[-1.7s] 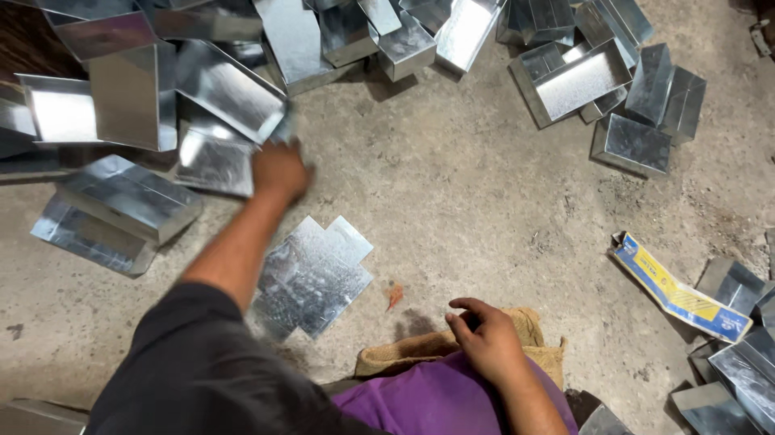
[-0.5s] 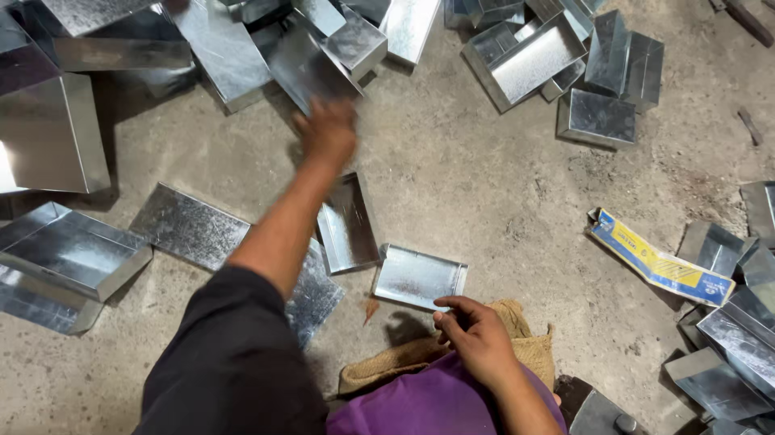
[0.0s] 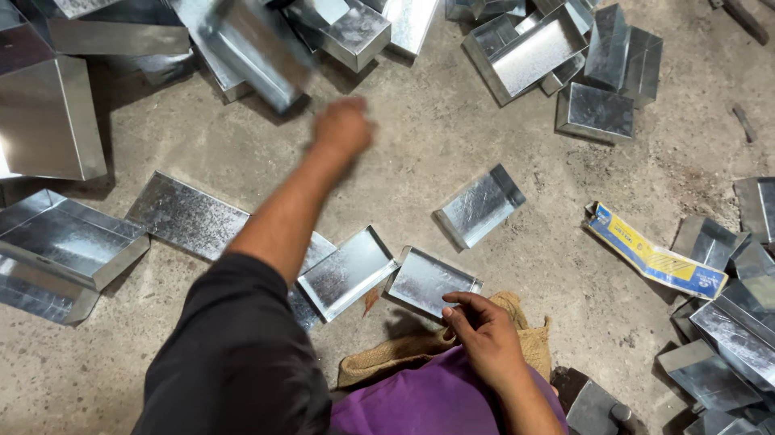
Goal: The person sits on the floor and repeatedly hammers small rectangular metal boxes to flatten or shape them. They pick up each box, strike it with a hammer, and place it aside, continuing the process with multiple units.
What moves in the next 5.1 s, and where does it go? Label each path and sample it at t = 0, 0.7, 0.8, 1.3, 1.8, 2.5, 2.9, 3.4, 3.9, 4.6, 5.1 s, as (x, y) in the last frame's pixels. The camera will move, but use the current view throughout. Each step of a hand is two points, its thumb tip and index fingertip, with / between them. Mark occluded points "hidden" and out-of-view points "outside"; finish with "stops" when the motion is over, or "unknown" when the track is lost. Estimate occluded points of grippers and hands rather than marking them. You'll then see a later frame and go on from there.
small rectangular metal box: hidden hidden hidden hidden (308, 110) (287, 275) (280, 323) (367, 229) outside outside outside
small rectangular metal box: (355, 33) (355, 33) (355, 33) (355, 33) (401, 125) (449, 286) stops
long metal box: (257, 54) outside outside outside outside hidden hidden hidden hidden hidden hidden
shiny rectangular metal tray: hidden (263, 87) (253, 99) (247, 99) (279, 144) (366, 256) (354, 282) stops
small rectangular metal tray: hidden hidden hidden hidden (377, 121) (446, 226) stops
left hand: (370, 127)/(364, 102) (324, 74)/(309, 49) (324, 75)/(307, 51) (342, 89)/(318, 45) (378, 174)/(364, 144) (405, 291)/(407, 263) (244, 344)/(301, 294) (335, 255)/(359, 249) outside/(615, 434) outside outside
right hand: (446, 313)/(443, 302) (443, 304)/(436, 295) (442, 302)/(435, 293) (442, 303)/(435, 295) (445, 304)/(438, 297) (529, 376)/(531, 360) outside outside outside outside outside

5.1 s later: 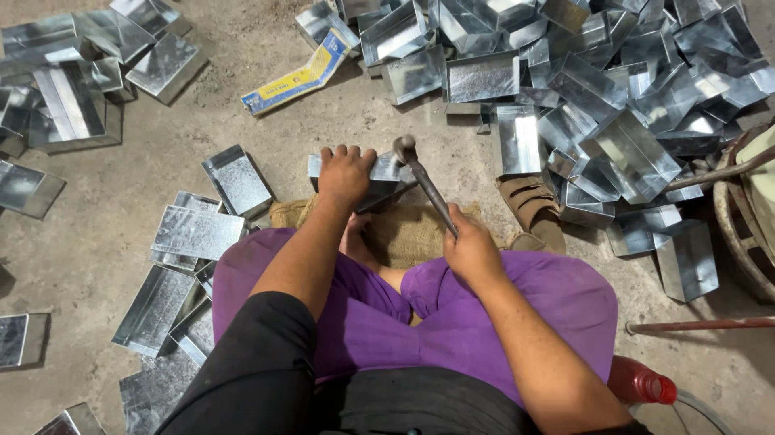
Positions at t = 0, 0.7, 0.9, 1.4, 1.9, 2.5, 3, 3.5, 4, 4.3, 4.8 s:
ball-peen hammer: (424, 179) (437, 166) (442, 170) (499, 87) (404, 121) (444, 144) (454, 156) (419, 177) (564, 96) (412, 170) (448, 160)
small rectangular metal box: (366, 173) (371, 167) (367, 172) (389, 171) (387, 162) (361, 165) (364, 173) (357, 171) (342, 184) (342, 183) (353, 166)
left hand: (365, 165)/(368, 162) (367, 162)/(370, 158) (366, 165)/(369, 155) (364, 172)/(364, 148) (362, 169)/(362, 145) (357, 154)/(363, 151) (350, 155)/(358, 146) (357, 209)/(357, 142) (349, 174)/(320, 156) (348, 174)/(319, 160) (350, 200)/(343, 139)
right hand: (449, 226)/(453, 194) (454, 226)/(457, 199) (458, 225)/(461, 196) (497, 190)/(515, 166) (437, 195)/(447, 158) (458, 207)/(465, 185) (461, 216)/(471, 189) (452, 229)/(452, 204) (526, 206)/(542, 191) (432, 226)/(435, 203) (457, 217)/(466, 195)

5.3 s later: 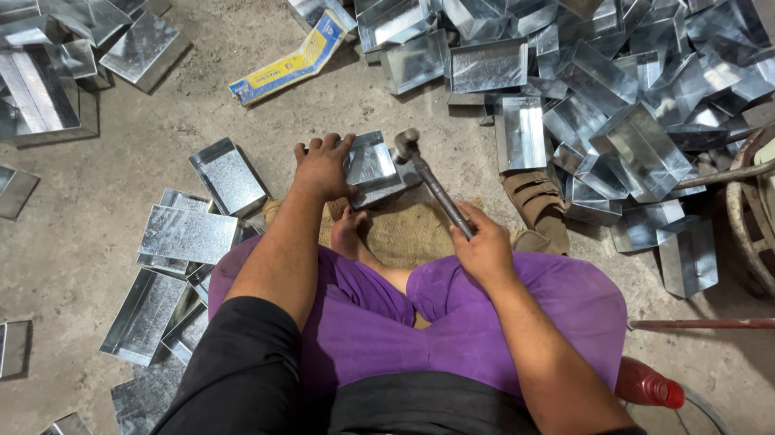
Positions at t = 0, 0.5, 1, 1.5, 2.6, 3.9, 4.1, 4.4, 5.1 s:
ball-peen hammer: (427, 176) (469, 159) (483, 145) (726, 146) (477, 135) (452, 158) (458, 159) (545, 105) (468, 130)
small rectangular metal box: (361, 167) (361, 165) (367, 162) (395, 160) (364, 160) (376, 157) (372, 158) (403, 163) (398, 163)
left hand: (355, 196)/(351, 132) (352, 191)/(346, 129) (349, 145)/(361, 135) (365, 164)/(368, 135) (363, 147)/(368, 143) (378, 144)/(384, 140) (374, 147)/(377, 141) (373, 171)/(375, 146) (374, 157)/(367, 136)
right hand: (451, 226)/(455, 199) (473, 220)/(486, 196) (484, 215)/(501, 185) (628, 218)/(664, 201) (471, 200)/(480, 187) (463, 215)/(473, 192) (466, 217)/(473, 192) (528, 205)/(544, 183) (476, 206)/(493, 174)

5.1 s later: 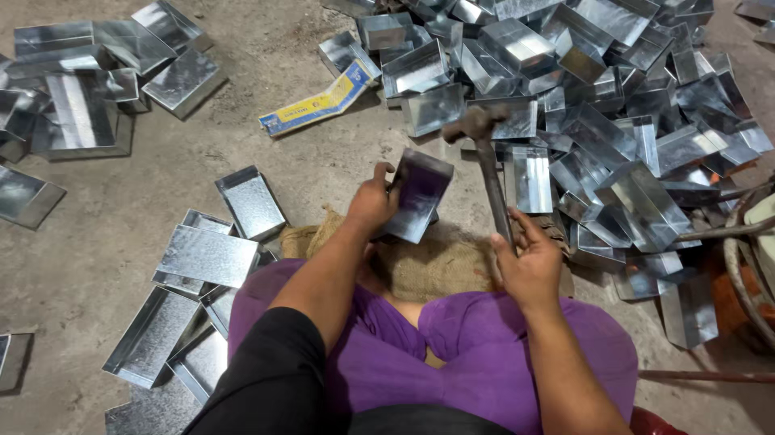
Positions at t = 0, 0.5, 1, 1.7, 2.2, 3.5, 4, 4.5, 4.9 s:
ball-peen hammer: (488, 169) (511, 192) (455, 217) (441, 214) (454, 209) (482, 231) (469, 206) (408, 229) (410, 229)
small rectangular metal box: (417, 196) (381, 205) (384, 196) (360, 213) (364, 215) (382, 198) (386, 199) (377, 181) (377, 182)
left hand: (394, 189)/(389, 170) (393, 192)/(383, 181) (378, 224)/(382, 164) (370, 202)/(336, 186) (377, 213)/(347, 177) (404, 191)/(375, 160) (372, 184)/(366, 188) (359, 172)/(355, 176) (359, 171)/(355, 176)
right hand: (494, 238)/(509, 210) (509, 257)/(524, 230) (477, 269)/(477, 245) (458, 266)/(460, 242) (467, 264)/(469, 241) (479, 255)/(477, 260) (471, 259)/(479, 239) (440, 272)/(442, 249) (438, 272)/(441, 253)

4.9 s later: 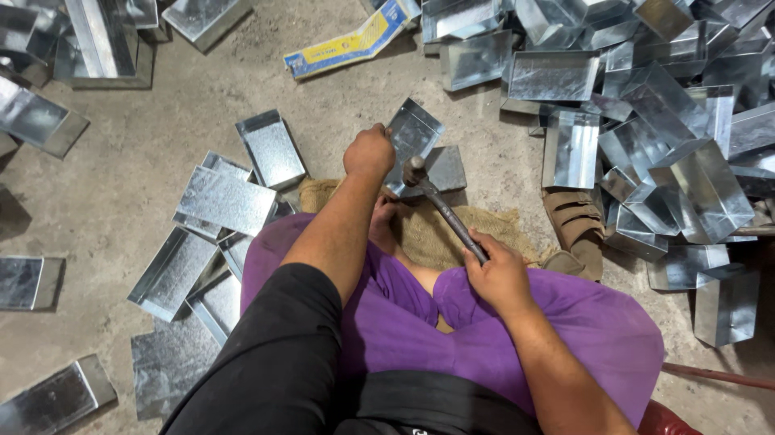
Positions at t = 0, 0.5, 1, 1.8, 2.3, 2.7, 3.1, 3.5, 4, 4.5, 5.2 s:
ball-peen hammer: (438, 202) (486, 195) (456, 201) (493, 204) (492, 205) (504, 191) (490, 190) (487, 197) (485, 204) (485, 198) (479, 190)
small rectangular metal box: (407, 145) (406, 145) (406, 144) (413, 171) (419, 173) (417, 170) (415, 171) (525, 231) hidden hidden hidden
left hand: (388, 132)/(383, 136) (386, 130)/(382, 136) (386, 131)/(380, 134) (417, 212)/(419, 134) (415, 209)/(415, 139) (410, 208)/(414, 140) (411, 207)/(410, 139) (493, 255)/(548, 189) (553, 179)/(581, 121) (241, 219)/(198, 202) (292, 215)/(276, 187)
right hand: (465, 251)/(470, 230) (494, 247)/(503, 224) (476, 252)/(484, 230) (502, 251)/(509, 237) (495, 246)/(501, 235) (515, 251)/(528, 235) (498, 248)/(507, 234) (475, 238)/(481, 221) (478, 242)/(490, 226) (478, 235)/(486, 220) (476, 235)/(483, 217)

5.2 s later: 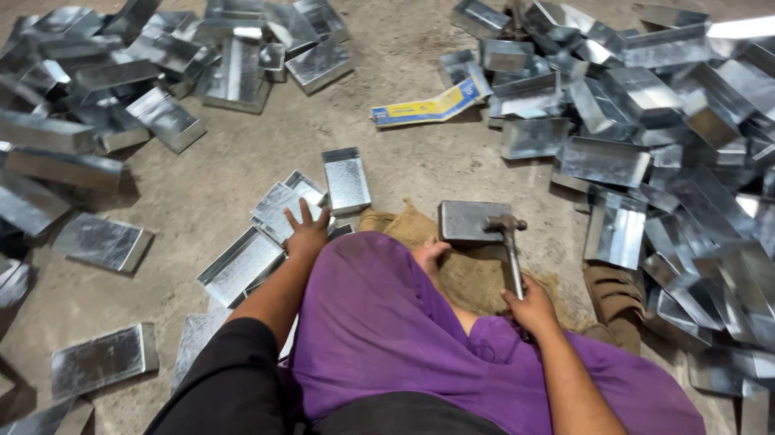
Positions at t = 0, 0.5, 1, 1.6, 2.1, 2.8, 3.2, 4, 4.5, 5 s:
ball-peen hammer: (511, 250) (507, 264) (577, 250) (516, 252) (753, 338) (615, 257) (523, 251) (565, 235) (564, 255) (572, 269)
small rectangular metal box: (286, 214) (378, 175) (452, 214) (468, 208) (457, 224) (448, 219) (465, 197) (493, 186) (496, 184) (471, 217)
left hand: (336, 237)/(328, 209) (349, 169)/(331, 135) (431, 200)/(416, 174) (448, 241)/(466, 186) (461, 225)/(441, 185) (457, 218)/(431, 189) (464, 216)/(443, 157) (479, 226)/(470, 163) (472, 225)/(471, 164) (468, 207)/(460, 190)
right hand: (502, 292)/(511, 277) (501, 290)/(500, 289) (554, 297)/(575, 275) (525, 297)/(538, 283) (642, 309)/(647, 316) (568, 286)/(571, 281) (532, 298)/(538, 281) (565, 291)/(572, 279) (555, 298)/(556, 288) (556, 303)/(556, 293)

